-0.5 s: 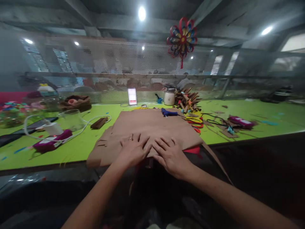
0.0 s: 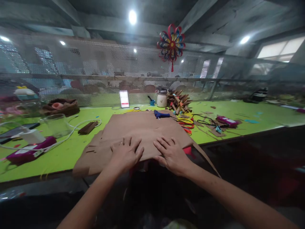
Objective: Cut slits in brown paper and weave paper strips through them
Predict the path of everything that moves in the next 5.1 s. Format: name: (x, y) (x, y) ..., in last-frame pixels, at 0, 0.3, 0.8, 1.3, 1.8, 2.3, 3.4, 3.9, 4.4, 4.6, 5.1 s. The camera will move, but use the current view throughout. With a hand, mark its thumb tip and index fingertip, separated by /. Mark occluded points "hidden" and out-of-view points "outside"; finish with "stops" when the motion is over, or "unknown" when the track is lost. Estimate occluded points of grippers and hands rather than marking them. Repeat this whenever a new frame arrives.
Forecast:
left hand: (142, 148)/(141, 139) (143, 149)/(140, 140) (143, 152)/(139, 144) (141, 148)/(137, 142) (133, 150)/(132, 141) (128, 150)/(120, 143) (111, 161)/(104, 156) (139, 153)/(138, 145) (146, 149)/(143, 139) stops
right hand: (155, 157)/(154, 143) (158, 156)/(155, 145) (151, 152)/(149, 143) (149, 158)/(146, 147) (171, 149)/(168, 138) (181, 144)/(176, 140) (167, 140)/(168, 134) (165, 138)/(165, 133) (155, 157)/(153, 145) (162, 158)/(160, 144) (173, 128)/(172, 131)

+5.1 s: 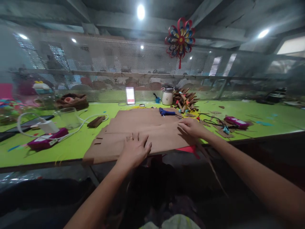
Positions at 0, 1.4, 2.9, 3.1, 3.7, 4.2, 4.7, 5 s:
left hand: (150, 144)/(147, 136) (156, 140)/(151, 134) (153, 143)/(154, 137) (153, 142)/(154, 136) (154, 142)/(153, 135) (155, 146)/(154, 139) (134, 156)/(135, 146) (125, 164)/(121, 145)
right hand: (178, 126)/(176, 129) (167, 125)/(169, 126) (159, 165)/(156, 147) (165, 163)/(164, 146) (186, 156)/(189, 143) (159, 156)/(153, 145) (159, 159)/(155, 145) (158, 159)/(155, 143)

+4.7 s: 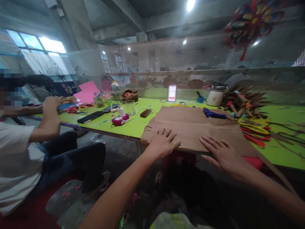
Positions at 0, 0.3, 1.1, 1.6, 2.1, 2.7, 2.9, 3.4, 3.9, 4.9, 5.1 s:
brown paper sheet: (193, 135) (192, 135) (189, 131) (188, 130) (188, 129) (186, 130) (184, 128) (185, 128) (190, 129) stops
orange and black utility knife: hidden hidden hidden hidden (251, 134) (251, 135) (249, 133) (258, 131) (257, 129) (274, 143) (281, 151)
left hand: (179, 145)/(179, 137) (171, 149)/(167, 133) (194, 134)/(190, 129) (194, 137)/(191, 127) (193, 135)/(191, 127) (189, 136)/(189, 129) (189, 136)/(188, 128) (189, 134)/(189, 127) (192, 134)/(192, 127) (200, 135)/(193, 132) (209, 135)/(198, 129)
right hand: (204, 157)/(199, 141) (203, 156)/(200, 140) (204, 140)/(200, 133) (222, 135)/(221, 131) (250, 117)/(247, 121) (240, 123)/(240, 126) (247, 129)/(245, 130) (271, 139)/(266, 139) (271, 134)/(267, 131) (286, 146)/(272, 142) (295, 155)/(278, 149)

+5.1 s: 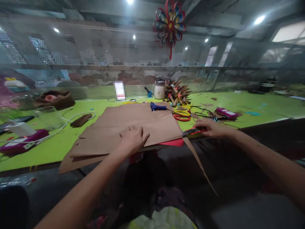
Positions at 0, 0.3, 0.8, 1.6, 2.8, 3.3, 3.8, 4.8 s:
orange and black utility knife: (193, 132) (193, 133) (195, 136) (195, 138) (186, 142) (176, 143) (176, 145) (168, 145)
left hand: (149, 134)/(142, 130) (150, 135)/(147, 128) (151, 135)/(147, 128) (151, 135)/(148, 129) (152, 135)/(148, 129) (152, 135)/(148, 129) (152, 135)/(148, 130) (151, 136)/(148, 132)
right hand: (199, 132)/(192, 130) (194, 136)/(188, 131) (199, 139)/(193, 134) (198, 140)/(192, 136) (190, 144)/(186, 142) (179, 146)/(177, 144) (179, 148)/(177, 146) (172, 149)/(168, 143)

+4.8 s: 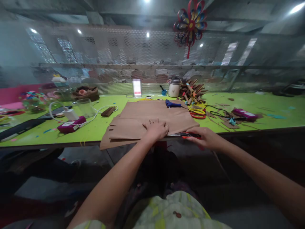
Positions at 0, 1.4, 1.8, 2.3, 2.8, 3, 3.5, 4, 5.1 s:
brown paper sheet: (152, 125) (155, 124) (158, 124) (159, 125) (159, 125) stops
orange and black utility knife: (185, 135) (170, 139) (165, 141) (173, 141) (164, 143) (165, 144) (155, 143) stops
left hand: (168, 127)/(165, 124) (156, 129)/(160, 125) (156, 129)/(160, 125) (150, 130)/(155, 126) (148, 130)/(153, 126) (148, 130)/(153, 126) (149, 130)/(153, 126) (141, 131)/(144, 129) (138, 134)/(140, 130)
right hand: (189, 139)/(185, 134) (172, 143)/(166, 137) (167, 145)/(162, 138) (177, 146)/(170, 140) (169, 148)/(163, 142) (169, 148)/(162, 142) (158, 148)/(153, 142) (160, 147)/(154, 141) (161, 148)/(155, 141)

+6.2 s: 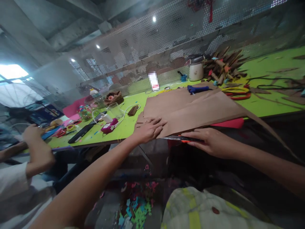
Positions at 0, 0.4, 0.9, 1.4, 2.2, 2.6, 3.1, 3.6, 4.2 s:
brown paper sheet: (187, 116) (186, 115) (188, 115) (187, 114) (178, 119) (178, 119) (176, 116) (179, 118) (180, 118)
orange and black utility knife: (183, 139) (174, 140) (163, 142) (163, 168) (209, 120) (233, 96) stops
left hand: (162, 129)/(166, 122) (162, 129)/(166, 122) (161, 128)/(166, 122) (161, 128)/(166, 122) (173, 125)/(174, 118) (172, 127)/(170, 121) (158, 139)/(160, 137) (151, 140)/(149, 139) (163, 124)/(161, 119)
right hand: (188, 143)/(180, 136) (179, 144)/(171, 137) (166, 145)/(160, 140) (169, 175)/(160, 168) (218, 91)/(217, 87) (197, 132)/(187, 117) (198, 122)/(193, 122) (202, 127)/(194, 120) (198, 128)/(191, 118)

